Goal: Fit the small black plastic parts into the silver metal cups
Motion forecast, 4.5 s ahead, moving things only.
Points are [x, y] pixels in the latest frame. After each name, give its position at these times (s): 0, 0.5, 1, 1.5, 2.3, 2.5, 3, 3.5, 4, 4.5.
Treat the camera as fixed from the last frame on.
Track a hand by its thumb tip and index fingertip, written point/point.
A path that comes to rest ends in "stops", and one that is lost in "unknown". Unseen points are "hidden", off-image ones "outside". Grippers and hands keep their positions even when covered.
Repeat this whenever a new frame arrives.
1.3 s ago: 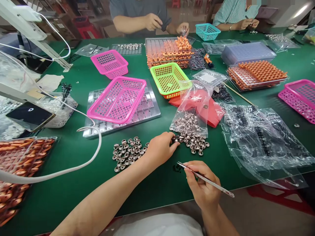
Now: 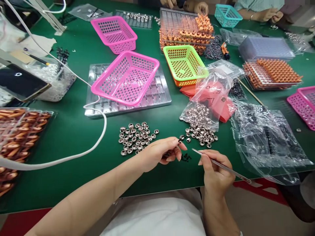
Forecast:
metal tweezers: [221, 166] [222, 167] [222, 167] [226, 167] [215, 169] [221, 173] [211, 179] [216, 160] stops
black plastic sprue of small parts: [174, 147] [175, 148] [178, 145] [179, 150] [183, 158] [184, 157] [180, 144] [179, 147] [181, 145] [184, 148]
left hand: [182, 140]/[185, 151] [186, 148]/[180, 147] [186, 150]/[181, 149] [185, 154]/[187, 153] [193, 173]/[184, 155] [191, 176]/[190, 149] [188, 147]/[185, 146] [189, 150]/[182, 142] [188, 151]/[181, 145] [188, 157]/[186, 146]
right hand: [204, 155]/[206, 156] [205, 156]/[207, 157] [204, 156]/[206, 157] [208, 155]/[211, 157] [197, 159]/[200, 158] [204, 158]/[209, 158] [194, 163]/[199, 162] [201, 156]/[206, 155] [201, 155]/[204, 152] [198, 156]/[202, 156]

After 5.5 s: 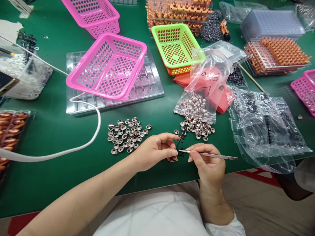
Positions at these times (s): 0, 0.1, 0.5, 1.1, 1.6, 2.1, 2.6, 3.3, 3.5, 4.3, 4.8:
metal tweezers: [208, 155] [208, 154] [212, 154] [209, 155] [208, 156] [209, 156] [208, 155] [206, 156] [205, 156] [219, 161] [219, 160]
black plastic sprue of small parts: [179, 144] [179, 144] [178, 144] [178, 144] [179, 144] [179, 145] [181, 146] [186, 157] [187, 158] [162, 120] [169, 130]
silver metal cup: hidden hidden hidden hidden [177, 153] [177, 153] [177, 153] [179, 162] [180, 164] hidden hidden
left hand: [181, 152]/[181, 141] [182, 152]/[181, 141] [182, 154]/[180, 142] [181, 153]/[180, 141] [181, 155]/[181, 142] [182, 158]/[176, 156] [183, 157]/[178, 158] [182, 166]/[179, 170] [183, 169]/[179, 172] [169, 131]/[167, 126] [177, 135]/[176, 128]
right hand: [192, 151]/[195, 152] [192, 151]/[196, 152] [197, 149]/[200, 150] [193, 151]/[196, 152] [192, 152]/[196, 153] [192, 152]/[196, 155] [193, 153]/[197, 154] [196, 158]/[198, 158] [197, 159]/[199, 158] [203, 157]/[206, 158] [201, 155]/[205, 156]

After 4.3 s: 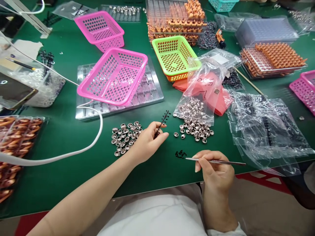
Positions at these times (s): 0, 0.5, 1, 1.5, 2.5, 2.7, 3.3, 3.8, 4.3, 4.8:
metal tweezers: [216, 162] [216, 161] [217, 159] [203, 160] [200, 162] stops
black plastic sprue of small parts: [161, 124] [169, 133] [170, 134] [170, 143] [168, 143] stops
silver metal cup: [176, 134] [175, 135] [177, 138] [171, 151] stops
left hand: [168, 134]/[166, 129] [176, 138]/[175, 131] [179, 142]/[177, 141] [173, 155]/[174, 152] [173, 152]/[173, 150] stops
right hand: [200, 158]/[204, 159] [199, 156]/[203, 157] [201, 154]/[204, 155] [187, 156]/[190, 156] [182, 155]/[183, 154] [181, 155]/[183, 153] stops

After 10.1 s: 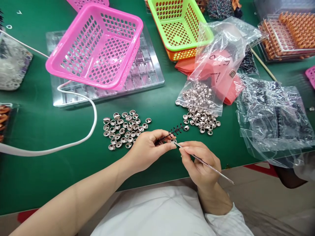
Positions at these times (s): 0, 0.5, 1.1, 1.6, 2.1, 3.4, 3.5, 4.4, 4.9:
metal tweezers: [204, 163] [203, 162] [204, 157] [210, 157] [207, 159] [217, 160] [217, 160] [249, 175] [242, 168]
black plastic sprue of small parts: [169, 134] [169, 135] [172, 138] [170, 135] [171, 137] [171, 135] [165, 132] [174, 128] [181, 127]
silver metal cup: [174, 142] [174, 142] [174, 142] [174, 142] [174, 143] [174, 142] [167, 136] hidden hidden
left hand: [177, 144]/[175, 141] [177, 145]/[175, 143] [175, 144]/[174, 143] [176, 145]/[175, 142] [177, 146]/[175, 143] [176, 145]/[176, 143] [170, 140]/[168, 138] [180, 133]/[178, 130] [186, 130]/[183, 127]
right hand: [182, 152]/[184, 152] [181, 152]/[183, 151] [182, 149]/[182, 147] [188, 149]/[191, 149] [185, 151]/[186, 149] [194, 149]/[198, 149] [194, 149]/[199, 149] [221, 157]/[230, 161] [218, 151]/[226, 155]

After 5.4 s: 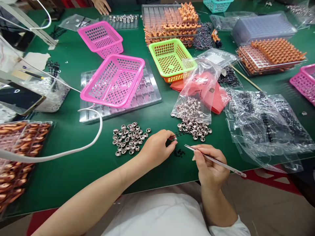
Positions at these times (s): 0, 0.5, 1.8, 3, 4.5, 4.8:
metal tweezers: [216, 161] [197, 159] [194, 159] [187, 153] [185, 151] [206, 152]
black plastic sprue of small parts: [175, 137] [174, 137] [176, 140] [178, 166] [173, 152] [158, 140]
silver metal cup: [176, 139] [170, 145] [171, 150] [168, 186] [171, 161] [169, 149]
left hand: [174, 142]/[175, 140] [170, 147]/[170, 146] [173, 154]/[172, 152] [169, 196]/[169, 190] [173, 166]/[170, 163] [171, 151]/[170, 149]
right hand: [196, 152]/[199, 152] [179, 154]/[180, 151] [176, 155]/[176, 152] [177, 159]/[181, 159] [179, 151]/[181, 154] [193, 148]/[196, 149]

